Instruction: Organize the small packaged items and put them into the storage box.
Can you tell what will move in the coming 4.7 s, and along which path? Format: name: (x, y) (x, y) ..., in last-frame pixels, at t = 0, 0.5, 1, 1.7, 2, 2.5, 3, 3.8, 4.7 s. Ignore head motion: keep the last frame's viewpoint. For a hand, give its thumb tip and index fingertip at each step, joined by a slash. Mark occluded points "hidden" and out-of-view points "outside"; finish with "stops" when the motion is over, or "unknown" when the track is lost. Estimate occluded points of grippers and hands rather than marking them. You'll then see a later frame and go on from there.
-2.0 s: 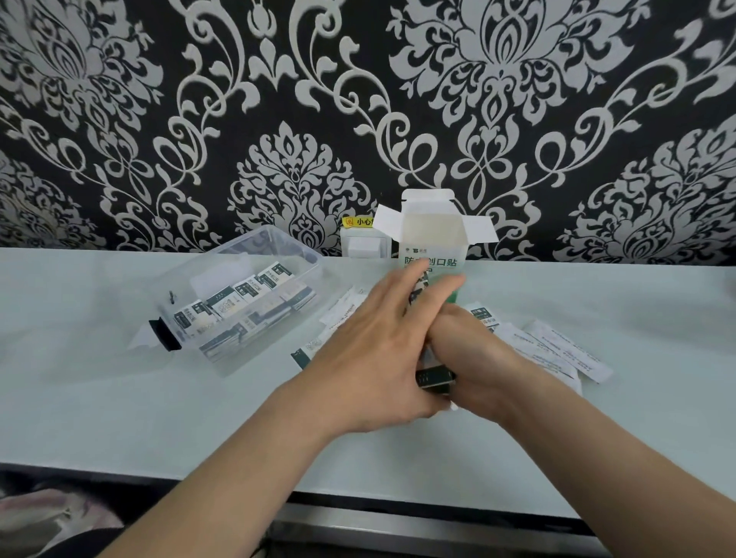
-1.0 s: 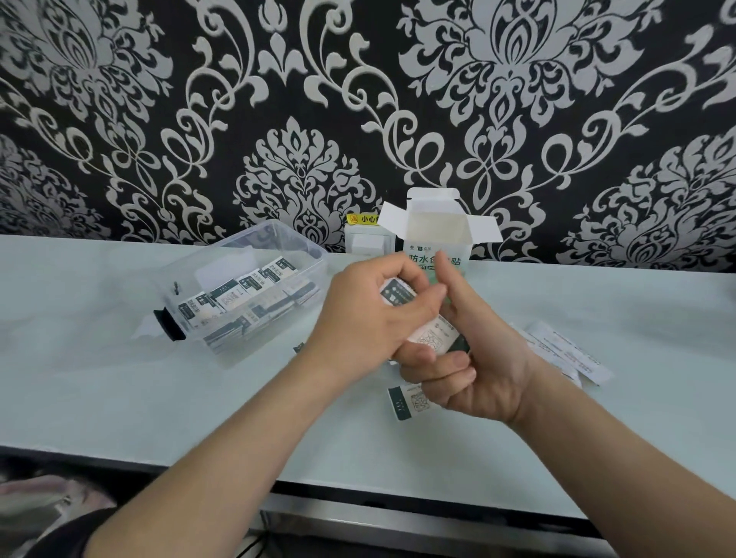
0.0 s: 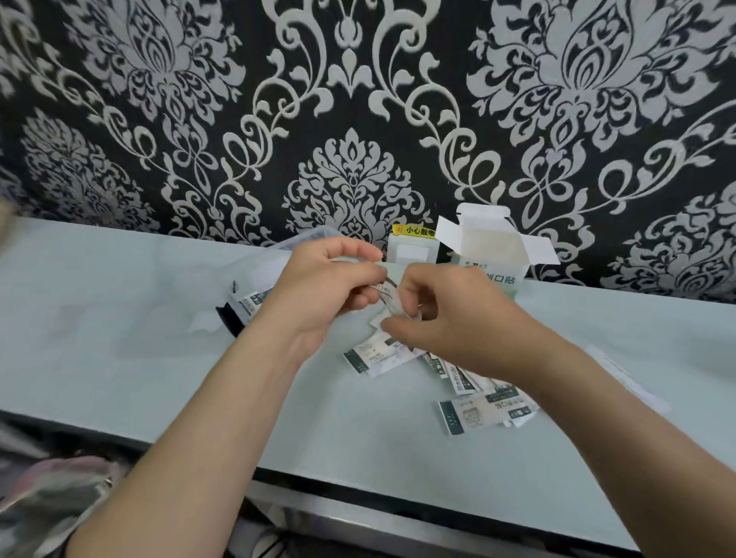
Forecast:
stack of wrapped bandages: (394, 299) (403, 287) (352, 247) (275, 289) (271, 292) (277, 291) (290, 306) (283, 300) (283, 300)
stack of wrapped bandages: hidden hidden hidden hidden hidden hidden hidden (403, 340) (426, 306)
left hand: (383, 273)/(384, 259) (434, 338)/(417, 220) (321, 238)/(316, 203) (249, 285)/(258, 304) (248, 286)/(258, 319) (264, 293)/(263, 325) (263, 276)/(261, 310) (398, 349)/(395, 316) (426, 269)/(450, 334)
right hand: (384, 319)/(415, 317) (386, 281)/(374, 284) (341, 260)/(363, 267) (280, 302)/(294, 282) (275, 314)/(292, 293) (284, 306)/(292, 286) (289, 278)/(286, 283) (465, 364)/(440, 339) (469, 320)/(445, 289)

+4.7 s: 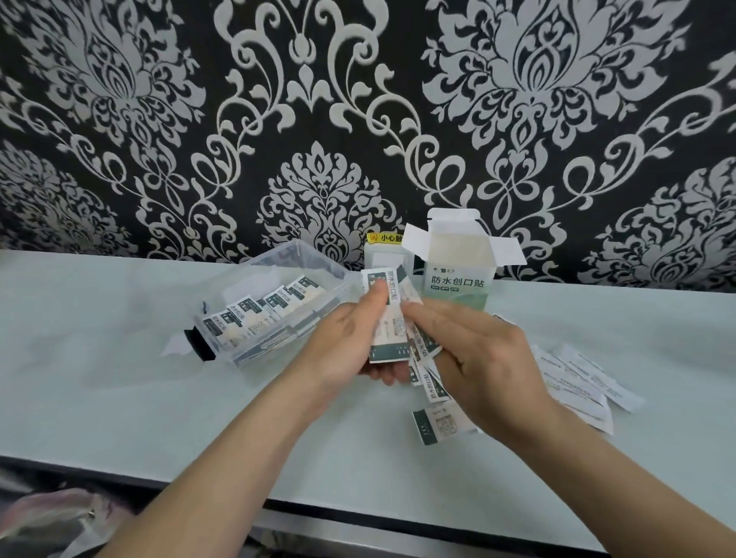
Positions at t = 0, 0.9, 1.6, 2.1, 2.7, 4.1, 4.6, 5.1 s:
stack of wrapped bandages: (389, 316) (452, 306) (568, 325) (542, 323) (509, 315) (476, 332) (455, 339) (442, 325)
left hand: (386, 279)/(413, 344) (462, 276)/(457, 326) (484, 349)/(474, 321) (433, 310)/(441, 295) (419, 327)/(418, 296) (398, 336)/(380, 318) (385, 326)/(372, 318) (425, 334)/(432, 302)
right hand: (433, 328)/(407, 299) (462, 341)/(458, 276) (572, 291)/(549, 311) (558, 302)/(543, 300) (504, 295)/(485, 287) (458, 308)/(437, 317) (435, 325)/(424, 333) (423, 295)/(413, 303)

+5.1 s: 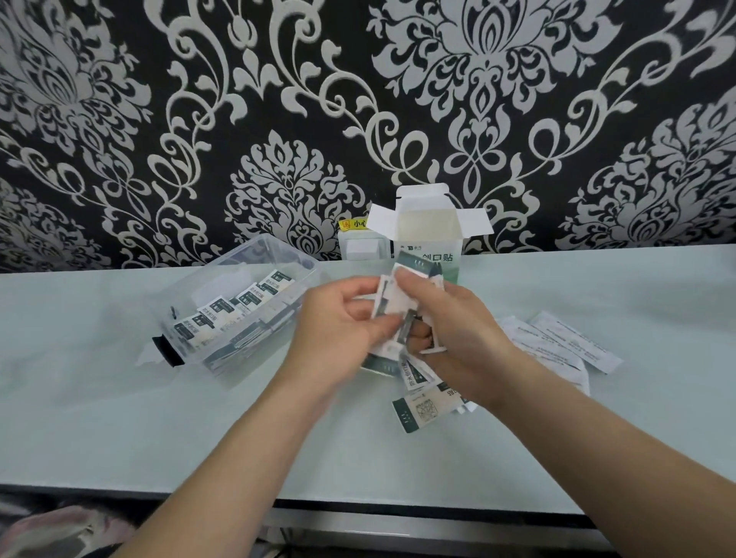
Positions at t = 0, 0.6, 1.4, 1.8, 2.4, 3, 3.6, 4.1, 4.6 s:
stack of wrapped bandages: (412, 305) (464, 308) (422, 313) (442, 336) (418, 300) (394, 309) (367, 326) (392, 303) (367, 329)
left hand: (395, 316)/(400, 283) (372, 320)/(382, 291) (394, 306)/(401, 269) (471, 403)/(503, 296) (448, 358)/(446, 280) (410, 283)/(415, 283) (369, 279)/(346, 318) (432, 372)/(393, 236) (418, 375)/(393, 311)
right hand: (389, 277)/(382, 287) (440, 272)/(427, 274) (393, 280)/(382, 286) (405, 313)/(398, 303) (400, 322)/(398, 326) (396, 306)/(372, 335) (361, 342)/(387, 326) (383, 317)/(372, 303) (367, 328)/(339, 329)

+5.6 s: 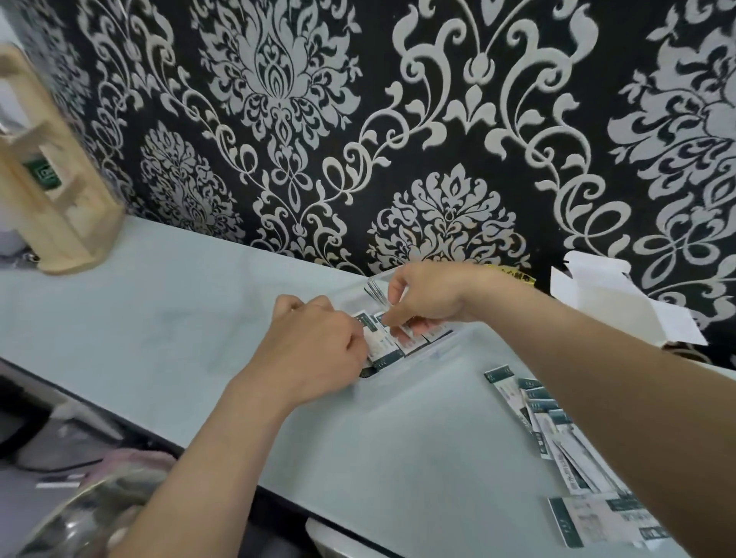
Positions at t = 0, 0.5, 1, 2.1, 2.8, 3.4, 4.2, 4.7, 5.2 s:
stack of wrapped bandages: hidden hidden hidden hidden hidden (690, 459) outside (706, 437) (689, 459)
white and green wrapped bandage: (604, 519) (604, 519) (604, 519) (604, 519) (676, 546) (586, 536) (657, 552) stops
left hand: (355, 326)/(352, 346) (355, 326)/(359, 341) (369, 333)/(375, 347) (369, 338)/(388, 343) outside/(673, 492) (647, 456)/(617, 417) (626, 411)/(637, 413) (656, 458)/(675, 459) (656, 394)/(673, 358)
right hand: (383, 319)/(390, 311) (383, 324)/(395, 321) (399, 328)/(408, 308) (406, 307)/(403, 303) (666, 502)/(653, 411) (674, 461)/(678, 409) outside (681, 463)/(677, 464) (687, 469)/(632, 458)

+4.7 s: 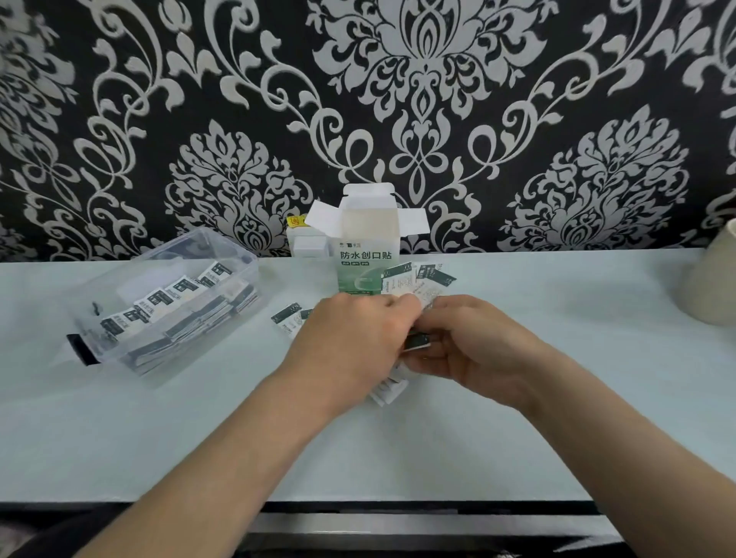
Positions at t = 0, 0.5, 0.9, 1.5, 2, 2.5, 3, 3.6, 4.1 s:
stack of wrapped bandages: (414, 301) (399, 322) (393, 329) (423, 344) (477, 286) (445, 294) (420, 281) (427, 282) (423, 275)
left hand: (388, 331)/(391, 326) (369, 279)/(378, 245) (390, 273)/(392, 258) (455, 377)/(441, 286) (435, 373)/(424, 339) (376, 306)/(383, 296) (383, 288)/(378, 270) (374, 278)/(384, 270) (378, 294)/(377, 283)
right hand: (410, 329)/(395, 329) (395, 330)/(363, 337) (377, 341)/(344, 342) (396, 330)/(379, 325) (473, 286)/(458, 297) (446, 293)/(430, 305) (376, 291)/(382, 288) (392, 285)/(385, 281) (395, 286)/(389, 286)

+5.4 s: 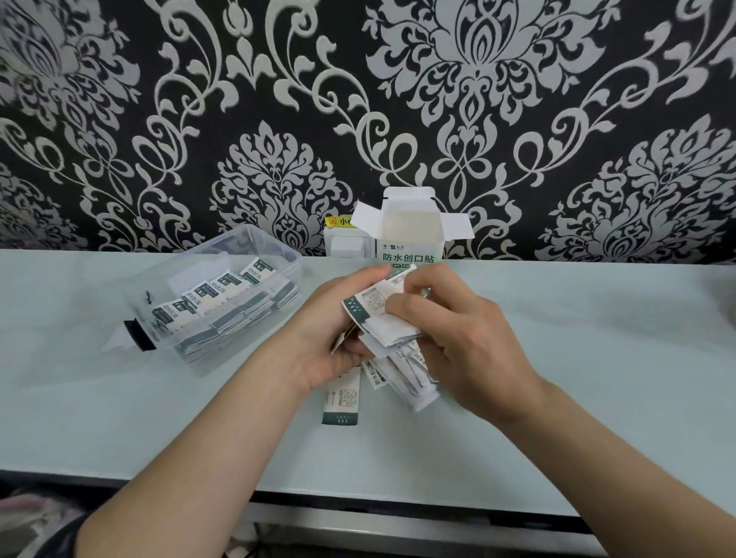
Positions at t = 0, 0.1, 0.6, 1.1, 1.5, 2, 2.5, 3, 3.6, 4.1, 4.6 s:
stack of wrapped bandages: (385, 308) (386, 308) (376, 311) (408, 309) (439, 309) (468, 311) (477, 327) (477, 291) (409, 317) (418, 321) (468, 307)
left hand: (408, 276)/(404, 291) (391, 282)/(403, 285) (385, 294)/(403, 268) (393, 284)/(413, 240) (453, 314)/(453, 251) (484, 369)/(462, 254) (465, 375)/(450, 312) (425, 327)/(438, 281) (419, 308)/(422, 236) (446, 373)/(443, 277) (451, 384)/(419, 338)
right hand: (412, 317)/(387, 309) (416, 312)/(391, 305) (407, 313)/(373, 306) (404, 289)/(371, 290) (417, 290)/(393, 296) (449, 314)/(454, 331) (473, 352)/(494, 358) (456, 298)/(462, 322) (396, 270)/(386, 319) (399, 331)/(406, 338) (461, 322)/(479, 341)

